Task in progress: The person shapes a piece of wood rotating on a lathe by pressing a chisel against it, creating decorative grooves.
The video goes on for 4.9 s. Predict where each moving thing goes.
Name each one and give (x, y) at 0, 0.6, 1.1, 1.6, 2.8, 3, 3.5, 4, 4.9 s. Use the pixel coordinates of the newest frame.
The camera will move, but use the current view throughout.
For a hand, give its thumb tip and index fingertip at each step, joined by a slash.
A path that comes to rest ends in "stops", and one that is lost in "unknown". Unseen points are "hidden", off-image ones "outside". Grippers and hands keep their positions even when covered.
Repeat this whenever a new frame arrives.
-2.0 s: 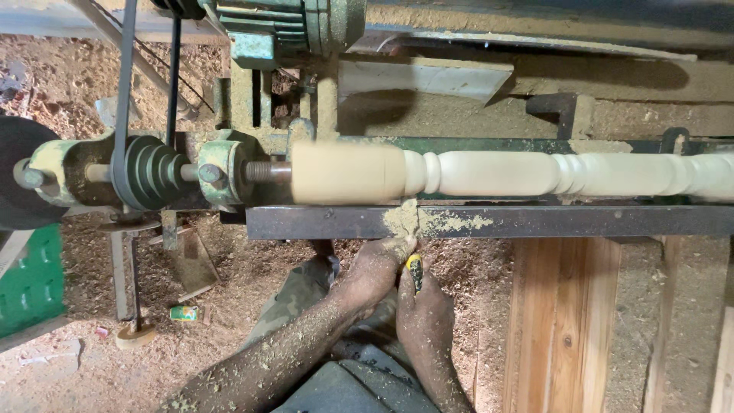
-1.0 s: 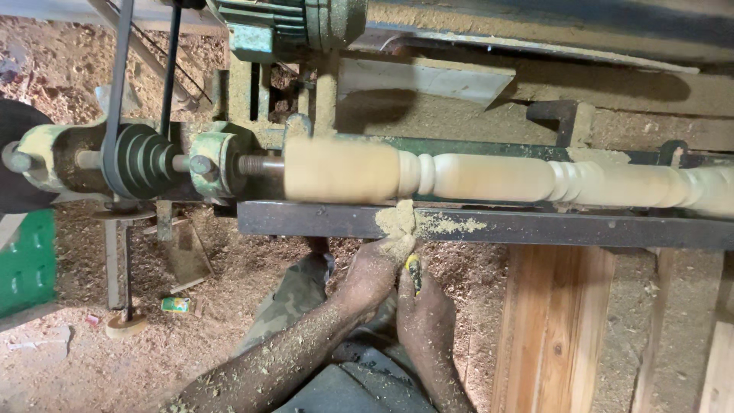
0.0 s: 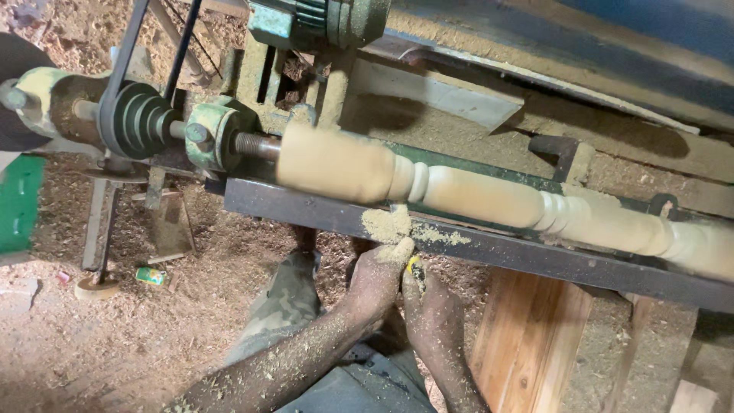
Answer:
left hand: (406, 245)/(417, 253) (415, 242)/(421, 243) (413, 241)/(422, 247) (408, 242)/(414, 254) (401, 247)/(403, 264) (400, 247)/(402, 265) (396, 249)/(400, 263) (390, 241)/(403, 249) (398, 235)/(408, 248)
right hand: (406, 275)/(416, 276) (420, 269)/(432, 271) (411, 270)/(428, 273) (404, 275)/(419, 285) (393, 274)/(403, 283) (392, 276)/(400, 287) (389, 273)/(402, 283) (412, 268)/(414, 265) (412, 275)/(422, 276)

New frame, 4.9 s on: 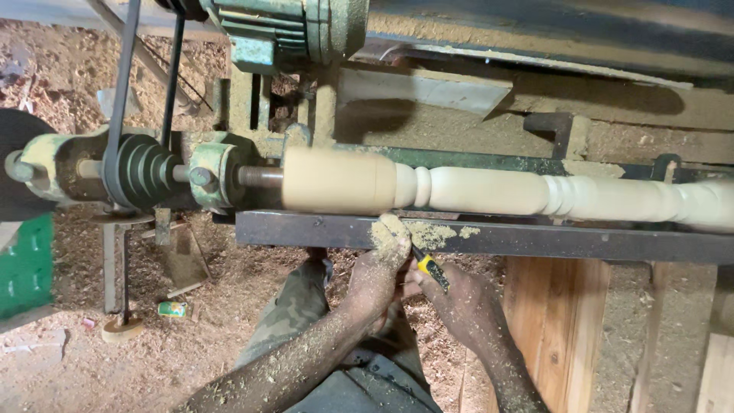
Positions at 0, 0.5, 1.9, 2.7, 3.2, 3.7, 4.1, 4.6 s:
chisel with yellow and black handle: (423, 262) (453, 303) (583, 259) (564, 271) (561, 274) (564, 275) (560, 273) (554, 270)
left hand: (402, 241)/(414, 252) (423, 285)/(425, 298) (562, 240)/(574, 255) (553, 252)/(564, 266) (549, 256)/(552, 263) (553, 254)/(557, 264) (556, 251)/(558, 253) (546, 252)/(552, 267)
right hand: (421, 278)/(431, 277) (444, 326)/(469, 309) (598, 283)/(598, 250) (572, 295)/(577, 264) (568, 295)/(579, 265) (569, 298)/(581, 264) (562, 299)/(570, 267) (559, 292)/(565, 262)

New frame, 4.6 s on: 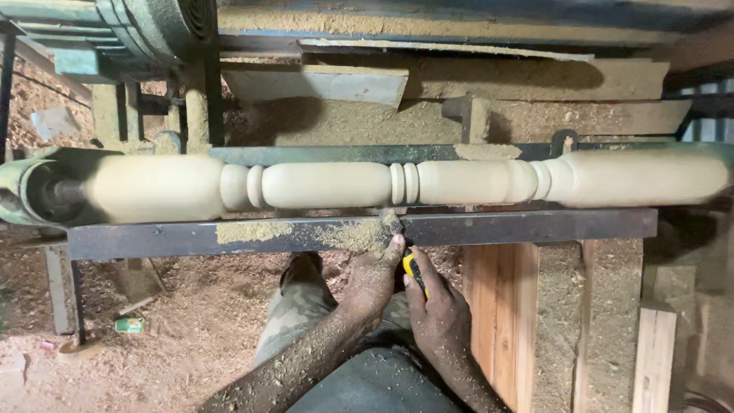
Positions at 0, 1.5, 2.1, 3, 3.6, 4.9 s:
chisel with yellow and black handle: (407, 258) (406, 255) (405, 259) (401, 261) (397, 262) (421, 250)
left hand: (396, 240)/(411, 254) (395, 234)/(412, 244) (394, 238)/(409, 245) (390, 231)/(409, 244) (388, 225)/(406, 241) (405, 233)/(423, 244)
right hand: (408, 280)/(418, 248) (409, 275)/(414, 244) (406, 279)/(414, 250) (400, 281)/(411, 252) (394, 282)/(410, 254) (426, 269)/(428, 238)

